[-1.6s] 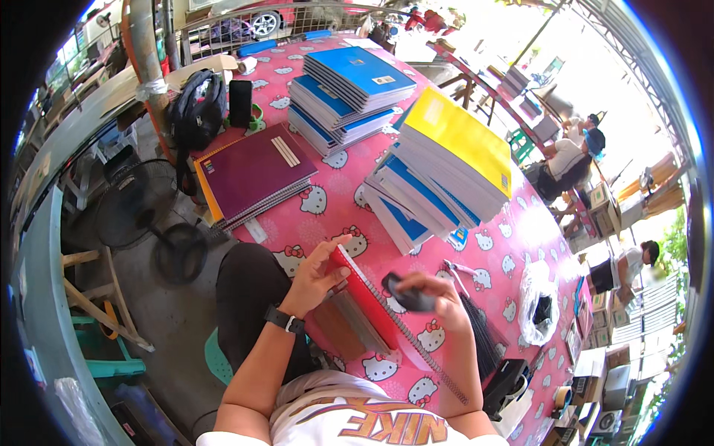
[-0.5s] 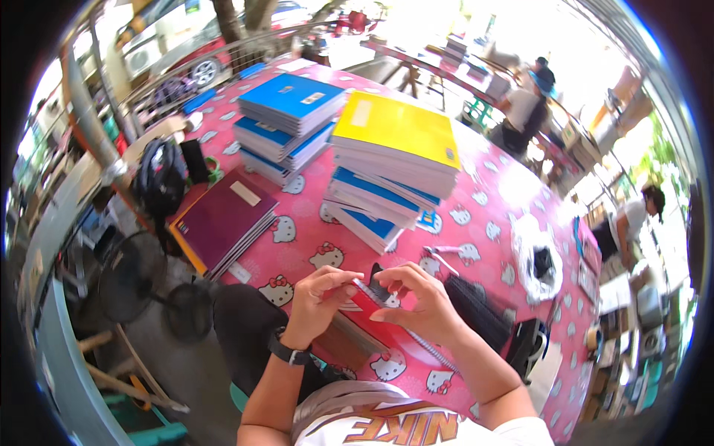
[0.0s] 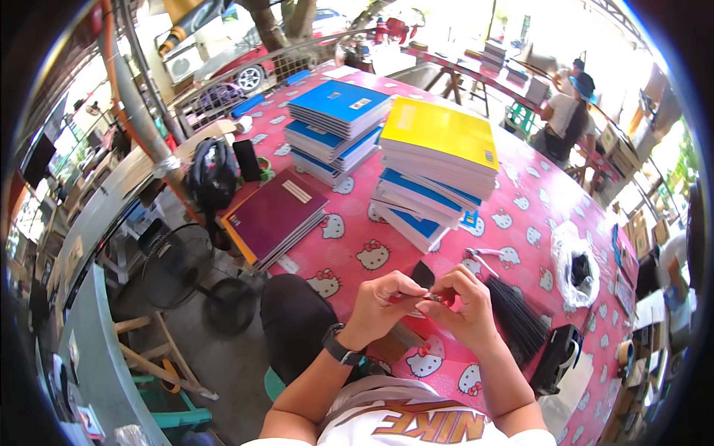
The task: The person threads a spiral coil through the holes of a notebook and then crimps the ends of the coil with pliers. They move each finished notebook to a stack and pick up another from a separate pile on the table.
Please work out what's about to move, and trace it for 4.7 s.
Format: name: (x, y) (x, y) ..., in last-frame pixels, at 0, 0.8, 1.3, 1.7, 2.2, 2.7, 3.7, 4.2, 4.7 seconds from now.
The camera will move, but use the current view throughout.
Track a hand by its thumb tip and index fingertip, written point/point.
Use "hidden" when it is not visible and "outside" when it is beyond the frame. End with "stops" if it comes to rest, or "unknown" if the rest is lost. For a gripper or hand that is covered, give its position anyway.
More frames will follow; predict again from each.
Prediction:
red notebook: (428, 319) (413, 305) (277, 176) (278, 225) (264, 216) stops
black spiral coil: (431, 298) (408, 275) (291, 146) (305, 202) (234, 236) stops
left hand: (420, 300)/(420, 289) (389, 265)/(382, 257) (249, 241)/(227, 232) (221, 229)/(219, 226) (213, 228)/(207, 225) (285, 246)/(279, 235) (356, 215)/(357, 205) (390, 191)/(389, 154) (391, 197)/(393, 163)
right hand: (418, 304)/(434, 292) (417, 296)/(424, 284) (305, 129)/(303, 129) (295, 205)/(300, 185) (307, 185)/(307, 173) (410, 148)/(411, 141) (417, 146)/(416, 141) (419, 146)/(406, 139) (407, 156)/(415, 143)

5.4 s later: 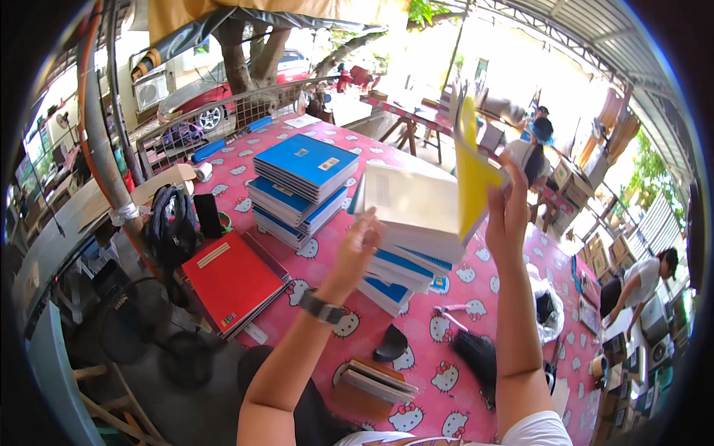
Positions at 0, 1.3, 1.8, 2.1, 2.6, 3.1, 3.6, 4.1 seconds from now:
yellow notebook: (473, 173) (391, 385) (358, 367) (359, 367) (367, 363) stops
black spiral coil: hidden hidden hidden hidden hidden hidden (474, 401) (451, 397)
left hand: (380, 230)/(379, 212) (353, 366)/(354, 352) (315, 328)/(304, 303) (309, 318)/(298, 297) (433, 401)/(430, 376) (433, 391)/(438, 374) (425, 394)/(431, 387) (419, 395)/(425, 394)
right hand: (482, 191)/(489, 164) (413, 411)/(411, 400) (459, 361)/(472, 343) (460, 366)/(466, 355) (453, 323)/(459, 319) (446, 389)/(452, 384) (462, 395)/(457, 387) (450, 400)/(447, 390)

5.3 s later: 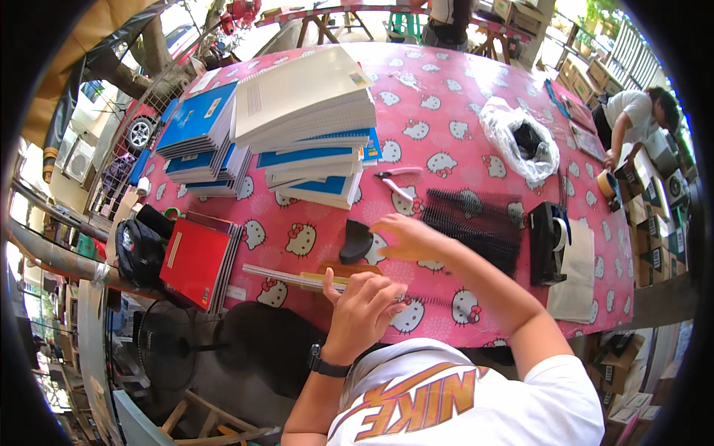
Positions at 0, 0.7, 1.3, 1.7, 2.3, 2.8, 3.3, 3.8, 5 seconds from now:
yellow notebook: (312, 282) (311, 277) (309, 281) (308, 282) (318, 283) (333, 282) (333, 284) (330, 274) (332, 277)
black curved rubber pad: (356, 241) (436, 275) (434, 272) (438, 273) (413, 284) (386, 248) (365, 244) (359, 244) (315, 258)
black spiral coil: (430, 301) (436, 299) (431, 297) (440, 300) (417, 298) (406, 286) (394, 283) (395, 275) (359, 287)
left hand: (405, 304)/(402, 292) (398, 297)/(403, 287) (398, 293)/(399, 286) (401, 299)/(396, 292) (369, 294)/(355, 286) (358, 289)/(345, 276) (340, 278)/(297, 243) (281, 264)/(261, 243) (282, 265)/(264, 245)
right hand: (382, 257)/(371, 231) (438, 292)/(428, 268) (430, 294)/(429, 290) (438, 293)/(443, 258) (427, 280)/(411, 263) (399, 272)/(387, 251) (379, 256)/(366, 245) (361, 259)/(350, 241) (329, 266)/(315, 259)

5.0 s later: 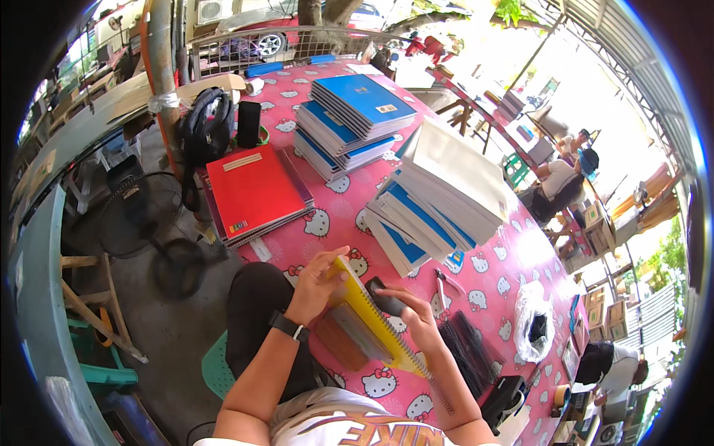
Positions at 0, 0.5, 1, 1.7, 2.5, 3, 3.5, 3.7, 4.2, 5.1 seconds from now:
yellow notebook: (376, 318) (381, 317) (379, 320) (389, 326) (407, 351) (299, 183) (240, 192) (251, 189) stops
black spiral coil: (404, 343) (413, 340) (401, 332) (402, 328) (412, 322) (258, 129) (205, 208) (234, 156) stops
left hand: (346, 275)/(347, 248) (349, 277)/(348, 251) (349, 281)/(350, 252) (352, 279)/(365, 261) (408, 324)/(410, 313) (200, 185)/(208, 180) (225, 235)/(216, 240) (231, 231)/(214, 226) (274, 252)/(265, 238) (391, 159)/(404, 147)
right hand: (403, 313)/(380, 295) (404, 300)/(384, 282) (395, 301)/(381, 286) (391, 299)/(401, 270) (412, 327)/(426, 320) (494, 298)/(506, 281) (459, 231)/(463, 222) (450, 184)/(454, 173) (446, 180)/(443, 176) (445, 178)/(437, 170)

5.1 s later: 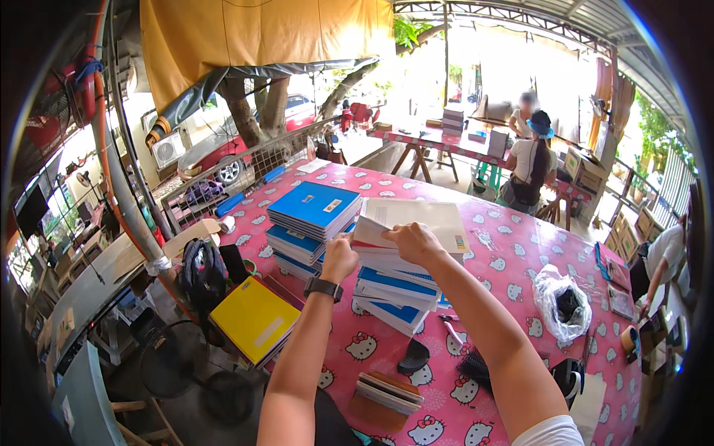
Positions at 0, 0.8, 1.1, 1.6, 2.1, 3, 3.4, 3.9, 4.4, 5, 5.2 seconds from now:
cream notebook: (411, 223) (399, 277) (410, 357) (399, 401) (384, 381) (378, 376) (384, 372) (383, 371) (382, 369) (366, 372) (366, 371)
black curved rubber pad: (413, 357) (413, 357) (413, 357) (413, 357) (413, 357) (413, 357) (413, 357) (413, 357) (413, 357) (405, 359) (417, 371)
black spiral coil: hidden hidden hidden hidden hidden (482, 402) (458, 406) (450, 408) (452, 412) (452, 414) (456, 417)
left hand: (346, 249)/(353, 232) (341, 282)/(341, 269) (336, 345)/(335, 329) (343, 369)/(342, 360) (323, 352)/(326, 339) (441, 407)/(432, 396) (437, 408)/(439, 395) (425, 407)/(431, 404) (432, 410)/(437, 402) (441, 412)/(439, 404) (444, 409)/(438, 406)
right hand: (395, 241)/(387, 238) (406, 327)/(399, 293) (451, 387)/(456, 370) (437, 422)/(437, 407) (418, 426)/(415, 416) (472, 401)/(465, 380) (450, 412)/(450, 397) (454, 414)/(442, 400) (446, 419)/(440, 386) (405, 375)/(404, 346) (418, 384)/(415, 361)

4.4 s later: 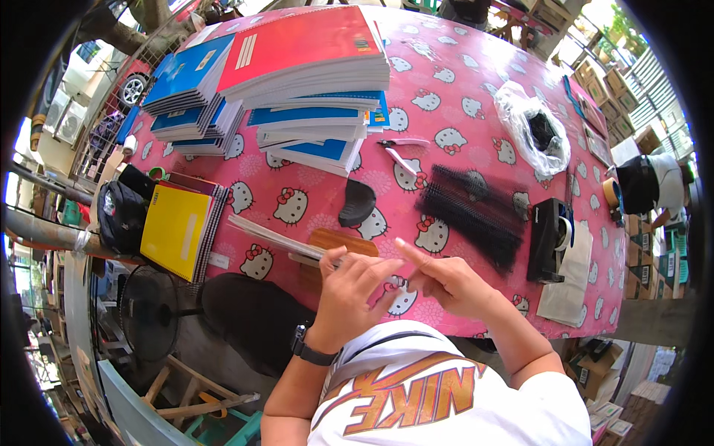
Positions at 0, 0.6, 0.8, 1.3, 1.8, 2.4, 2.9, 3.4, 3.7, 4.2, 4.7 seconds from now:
cream notebook: (301, 246) (293, 248) (293, 246) (294, 256) (305, 253) (324, 256) (324, 245) (325, 247) (322, 249) (325, 253) (326, 253)
black curved rubber pad: (357, 203) (352, 205) (367, 219) (413, 257) (401, 262) (367, 223) (350, 220) (338, 222) (319, 228) (287, 221) (310, 200)
black spiral coil: (419, 284) (420, 286) (426, 291) (413, 281) (404, 277) (419, 270) (410, 266) (387, 261) (380, 266) (351, 259) (362, 237)
left hand: (393, 283)/(396, 274) (406, 284)/(399, 274) (408, 281)/(398, 277) (374, 279)/(356, 270) (359, 266)/(340, 253) (347, 255)/(302, 208) (285, 231)/(241, 202) (274, 228)/(249, 202) (274, 230)/(253, 204) stops
right hand: (414, 293)/(394, 250) (359, 225)/(347, 188) (374, 236)/(364, 206) (433, 273)/(403, 252) (419, 272)/(386, 247) (375, 247)/(374, 215) (376, 235)/(360, 216) (354, 232)/(340, 219) (330, 230)/(327, 212) (306, 219)/(305, 206) (316, 213)/(314, 188)

